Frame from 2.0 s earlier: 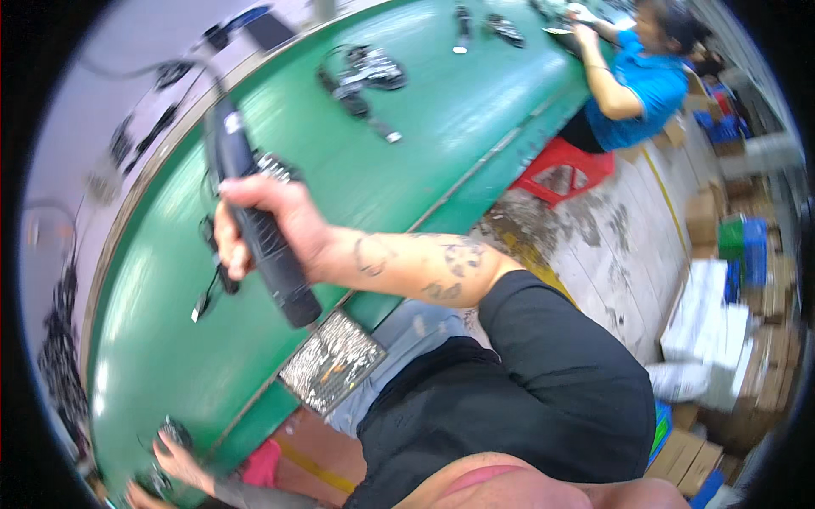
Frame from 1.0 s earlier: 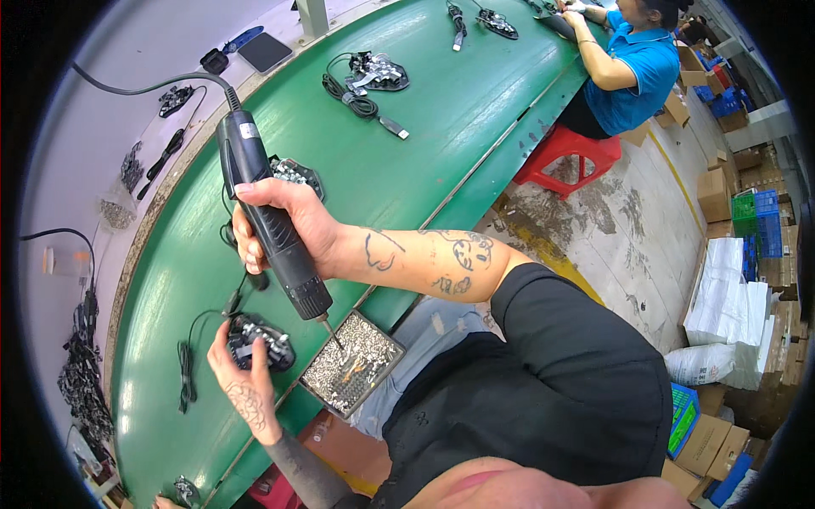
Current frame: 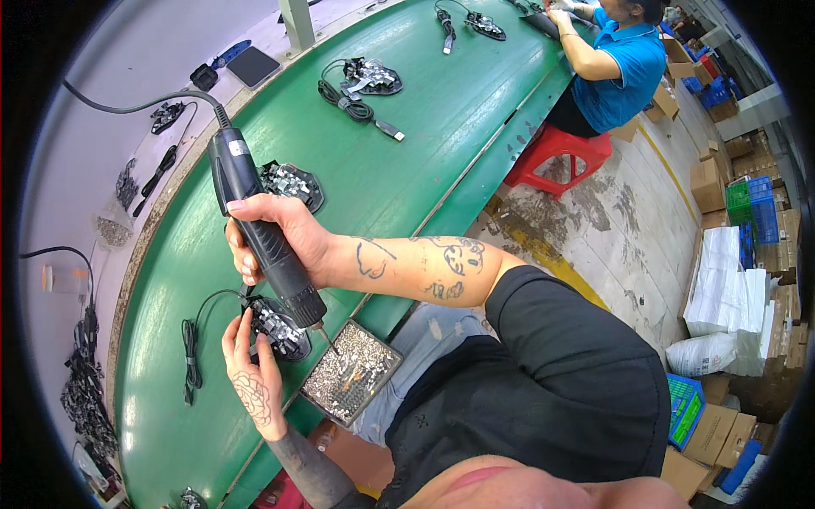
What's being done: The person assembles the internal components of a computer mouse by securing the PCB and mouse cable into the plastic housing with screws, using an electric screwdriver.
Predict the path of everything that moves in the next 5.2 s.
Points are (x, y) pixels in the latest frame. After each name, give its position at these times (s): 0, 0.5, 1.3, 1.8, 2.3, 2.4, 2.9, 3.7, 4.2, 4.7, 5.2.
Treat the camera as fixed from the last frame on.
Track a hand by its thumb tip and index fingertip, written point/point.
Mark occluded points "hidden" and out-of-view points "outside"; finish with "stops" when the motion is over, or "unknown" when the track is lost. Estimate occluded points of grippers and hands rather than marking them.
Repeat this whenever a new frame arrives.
black electric screwdriver: (265, 229) (275, 232) (224, 249) (219, 245) (209, 251) (218, 240) (214, 209) (238, 194) (242, 229) (226, 284) (222, 285)
open black mouse assembly with cable: (278, 328) (279, 326) (279, 327) (282, 321) (285, 318) (283, 318) (235, 342) stops
left hand: (260, 336)/(247, 309) (273, 331)/(255, 304) (285, 325)/(278, 309) (288, 323)/(280, 308) (290, 321)/(281, 305) (288, 323)/(279, 307) (241, 373)/(223, 360) (347, 380)/(331, 379) (357, 368)/(342, 369) (331, 355)/(315, 353) (308, 361)/(296, 359)
right hand: (236, 198)/(238, 241) (250, 159)/(226, 196) (197, 274)/(193, 229) (202, 287)/(197, 249) (208, 318)/(207, 278) (207, 295)/(191, 256) (204, 206)/(173, 215) (261, 158)/(203, 176) (246, 177)/(193, 193) (234, 205)/(169, 248) (258, 203)/(170, 249)

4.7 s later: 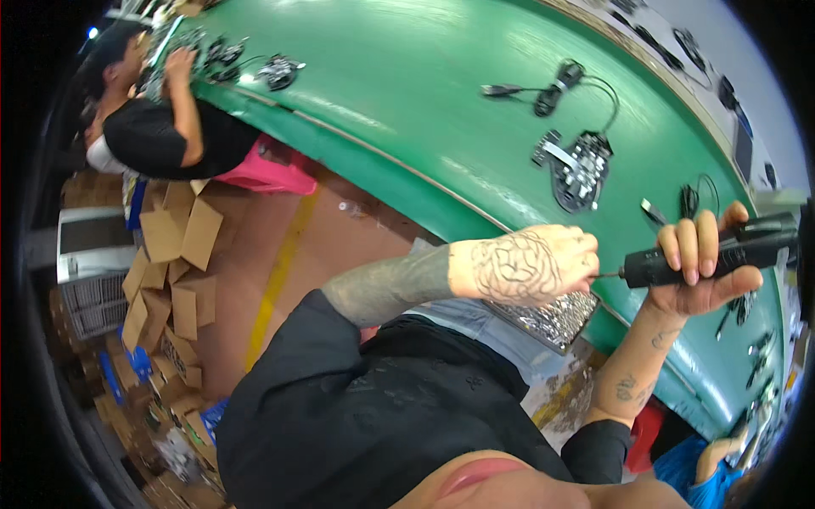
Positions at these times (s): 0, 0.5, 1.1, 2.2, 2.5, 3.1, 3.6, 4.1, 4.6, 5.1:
black electric screwdriver: (713, 253) (717, 258) (713, 261) (689, 139) (687, 148) (667, 135) (666, 190) stops
open black mouse assembly with cable: (579, 171) (579, 171) (579, 171) (590, 193) (592, 194) (603, 196) (611, 194) (614, 200) (618, 206) (624, 206)
left hand: (579, 293)/(582, 275) (572, 267)/(581, 257) (565, 246)/(570, 238) (547, 211)/(581, 189) (550, 211)/(582, 189) (576, 224)/(590, 192) (594, 207)/(595, 192) (593, 211)/(600, 198) (594, 226)/(608, 204) (597, 235)/(616, 203)
right hand: (757, 289)/(739, 193) (754, 310)/(749, 212) (745, 311)/(742, 205) (656, 107)/(669, 85) (627, 115)/(649, 97) (643, 105)/(655, 89) (654, 204)/(684, 186) (645, 219)/(652, 217) (640, 206)/(640, 200) (643, 201)/(654, 201)

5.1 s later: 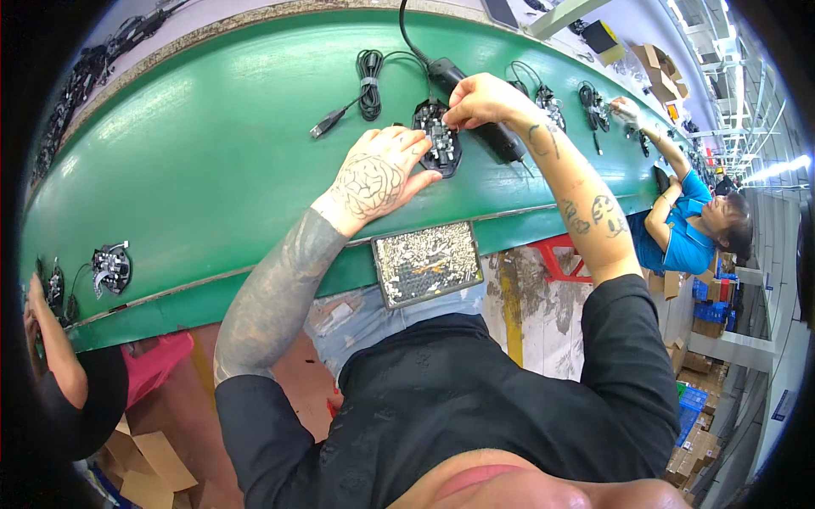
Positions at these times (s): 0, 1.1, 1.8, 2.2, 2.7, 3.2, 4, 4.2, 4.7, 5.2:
black electric screwdriver: (479, 112) (479, 112) (503, 104) (524, 96) (563, 128) (662, 141) (660, 158) (666, 160) (619, 117) (548, 114)
open black mouse assembly with cable: (436, 137) (425, 134) (430, 92) stops
open black mouse assembly with cable: (111, 267) (111, 267) (111, 267) (111, 267) (111, 267) (111, 267) (111, 267) (111, 267) (111, 267) (132, 266)
left hand: (432, 176)/(427, 141) (404, 175)/(410, 136) (408, 176)/(400, 149) (417, 257)/(401, 239) (416, 243)/(416, 233) (407, 218)/(402, 211) (387, 201)/(382, 200) (393, 200)/(389, 201) (306, 178)/(293, 155) (124, 255)/(106, 273)
right hand: (447, 119)/(456, 112) (419, 110)/(425, 111) (458, 90)/(474, 84) (534, 37)/(474, 20) (527, 78)/(483, 73) (526, 86)/(491, 77) (537, 74)/(507, 68) (543, 76)/(512, 68) (564, 88)/(528, 72) (566, 89)/(522, 68)

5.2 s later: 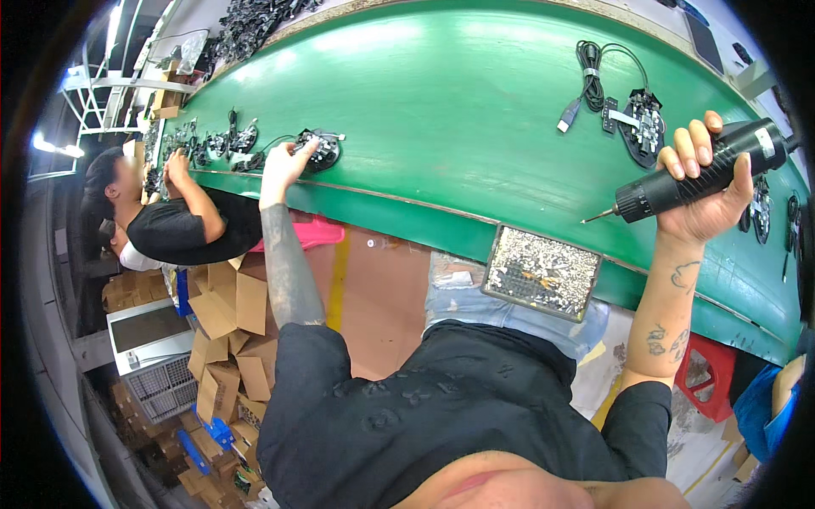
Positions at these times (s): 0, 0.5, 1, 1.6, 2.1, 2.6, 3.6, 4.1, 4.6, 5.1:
black electric screwdriver: (700, 172) (690, 142) (640, 109) (611, 107) (614, 142) (613, 178) (653, 169) (656, 165) (664, 130) (659, 122)
open black mouse assembly with cable: (320, 150) (516, 160) (542, 171) (546, 172) (543, 159) (533, 142) stops
left hand: (316, 139)/(294, 145) (515, 154)/(514, 110) (550, 165)/(544, 127) (556, 165)/(552, 126) (550, 151)/(530, 116) (504, 129)/(484, 99) (538, 263)/(541, 252) (533, 271)/(538, 263) (524, 256)/(526, 243) (524, 221)/(525, 210)
right hand: (745, 164)/(711, 123) (721, 122)/(688, 80) (610, 80)/(617, 56) (568, 91)/(583, 78) (649, 90)/(644, 55) (695, 87)/(668, 82) (723, 100)/(666, 60) (707, 110)/(659, 74) (673, 87)/(624, 75) (670, 88)/(623, 67)

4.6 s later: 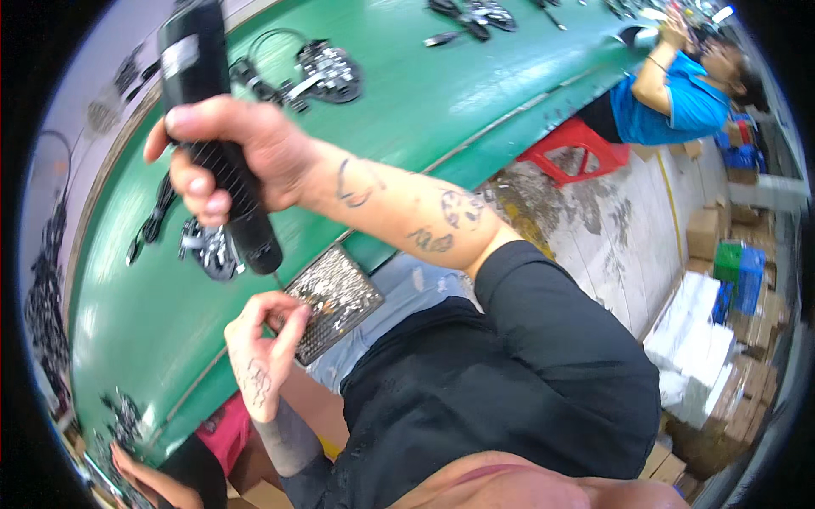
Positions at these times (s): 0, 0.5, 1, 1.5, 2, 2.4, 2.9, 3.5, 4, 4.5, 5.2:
black electric screwdriver: (219, 140) (215, 137) (246, 143) (257, 107) (232, 124) (229, 121) (223, 120) (231, 119) (334, 67) (341, 46) (323, 58)
open black mouse assembly with cable: (211, 248) (211, 248) (211, 248) (248, 231) (254, 227) (254, 227) (260, 219) (267, 213) (268, 220) (271, 216) (286, 199)
left hand: (300, 309)/(289, 302) (270, 291)/(262, 285) (259, 265)/(233, 250) (247, 225)/(220, 206) (260, 220)/(215, 197) (257, 218)/(223, 196) (262, 210)/(231, 187) (269, 206)/(238, 182) (271, 188)/(254, 189) (266, 184)/(257, 188) (298, 185)/(286, 185)
right hand: (176, 117)/(157, 161) (181, 116)/(159, 150) (229, 79)/(189, 102) (239, 63)/(217, 65) (198, 115)/(199, 87) (194, 118)/(197, 91) (176, 114)/(183, 95) (185, 102)/(191, 85) outside outside (341, 15)/(272, 14)

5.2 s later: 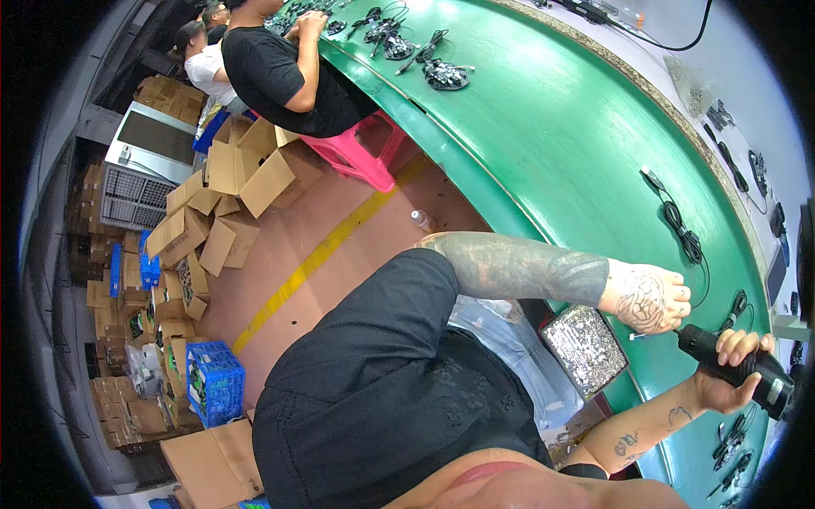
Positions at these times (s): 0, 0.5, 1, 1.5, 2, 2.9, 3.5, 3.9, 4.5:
black electric screwdriver: (736, 368) (738, 369) (738, 365) (756, 362) (745, 335) (721, 313) (725, 315) (724, 321) (709, 319)
open black mouse assembly with cable: (656, 321) (655, 325) (658, 325) (659, 326) (647, 300) (647, 312) (648, 308) (650, 308) (638, 282)
left hand: (660, 327)/(659, 315) (660, 329)/(660, 317) (655, 326)/(650, 318) (658, 329)/(669, 299) (644, 289)/(655, 269) (648, 301)/(656, 279) (653, 297)/(668, 279) (654, 298)/(665, 276) (640, 266)/(651, 236)
right hand: (752, 382)/(761, 334) (755, 385)/(762, 338) (756, 384)/(766, 332) (768, 398)/(777, 334) (758, 328)/(766, 314) (729, 283)/(741, 278) (742, 292)/(754, 282) (716, 318)/(740, 322) (616, 323)/(621, 313)

